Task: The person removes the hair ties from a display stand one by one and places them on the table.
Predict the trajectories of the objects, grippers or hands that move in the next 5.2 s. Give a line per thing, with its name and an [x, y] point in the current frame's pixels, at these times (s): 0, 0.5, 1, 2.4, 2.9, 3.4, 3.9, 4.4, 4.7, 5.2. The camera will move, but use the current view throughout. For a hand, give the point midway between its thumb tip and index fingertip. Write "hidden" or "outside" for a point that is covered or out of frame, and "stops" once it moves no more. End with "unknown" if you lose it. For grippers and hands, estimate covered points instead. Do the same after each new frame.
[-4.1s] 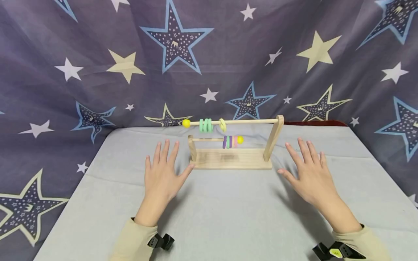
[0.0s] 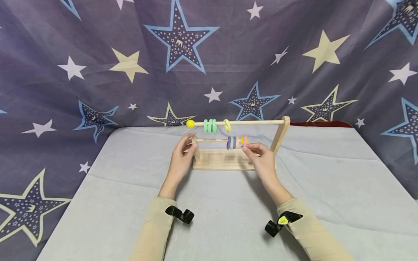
pink hair tie: [245, 141] [249, 145] [242, 156] [206, 174] [204, 178] stops
right hand: [240, 147] [243, 151] [236, 161] [207, 177] [205, 179] [206, 178] [220, 163] [233, 151] [235, 149] [230, 150]

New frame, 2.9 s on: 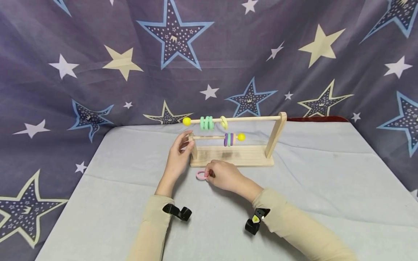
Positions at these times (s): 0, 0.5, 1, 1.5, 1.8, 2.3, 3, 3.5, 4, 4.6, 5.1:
peach hair tie: [234, 139] [234, 139] [234, 139] [234, 139] [234, 139] [234, 141] [236, 140] [241, 139] [245, 139] [245, 146] [238, 153]
right hand: [203, 177] [203, 176] [217, 160] [230, 149] [232, 146] [227, 147] [231, 146] [236, 144] [240, 144] [240, 151] [236, 159]

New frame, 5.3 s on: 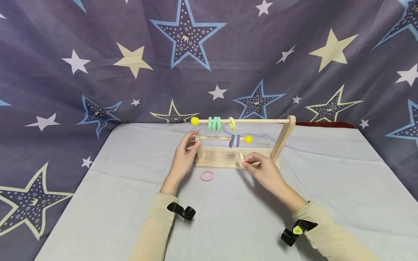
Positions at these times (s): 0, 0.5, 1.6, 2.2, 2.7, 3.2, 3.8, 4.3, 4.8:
peach hair tie: [242, 157] [231, 164] [223, 173] stops
right hand: [239, 163] [229, 169] [223, 177] [222, 178] [223, 172] [233, 156] [235, 147] stops

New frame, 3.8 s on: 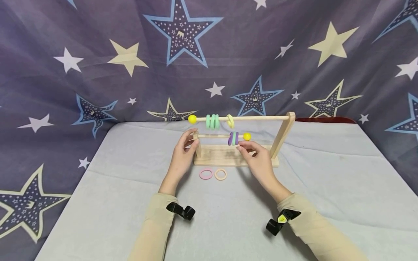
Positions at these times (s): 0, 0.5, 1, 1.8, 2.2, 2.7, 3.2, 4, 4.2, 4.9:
purple hair tie: [237, 138] [237, 139] [237, 139] [243, 138] [244, 138] [247, 138] [251, 139] [247, 149] [244, 153] [237, 165]
right hand: [234, 145] [231, 146] [232, 146] [237, 144] [240, 144] [243, 144] [246, 145] [244, 156] [242, 159] [236, 170]

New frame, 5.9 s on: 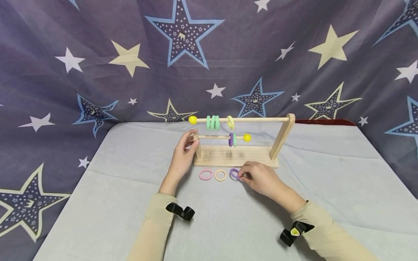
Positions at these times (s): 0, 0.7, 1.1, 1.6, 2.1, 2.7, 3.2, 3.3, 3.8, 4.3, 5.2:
mint green hair tie: [235, 140] [235, 140] [235, 140] [235, 140] [235, 140] [235, 140] [235, 140] [236, 140] [239, 139] [241, 139] [246, 139]
right hand: [235, 178] [235, 176] [232, 166] [233, 154] [231, 148] [230, 147] [231, 146] [231, 146] [235, 145] [237, 145] [241, 145]

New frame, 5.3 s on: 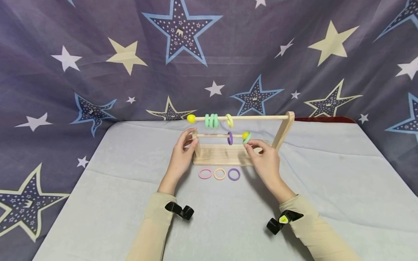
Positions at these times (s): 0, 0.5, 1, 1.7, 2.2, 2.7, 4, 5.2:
mint green hair tie: [248, 138] [250, 139] [254, 145] [250, 156] [247, 165] [249, 169] [247, 172] [247, 173]
right hand: [242, 143] [245, 144] [249, 151] [249, 161] [248, 170] [250, 173] [249, 176] [237, 159]

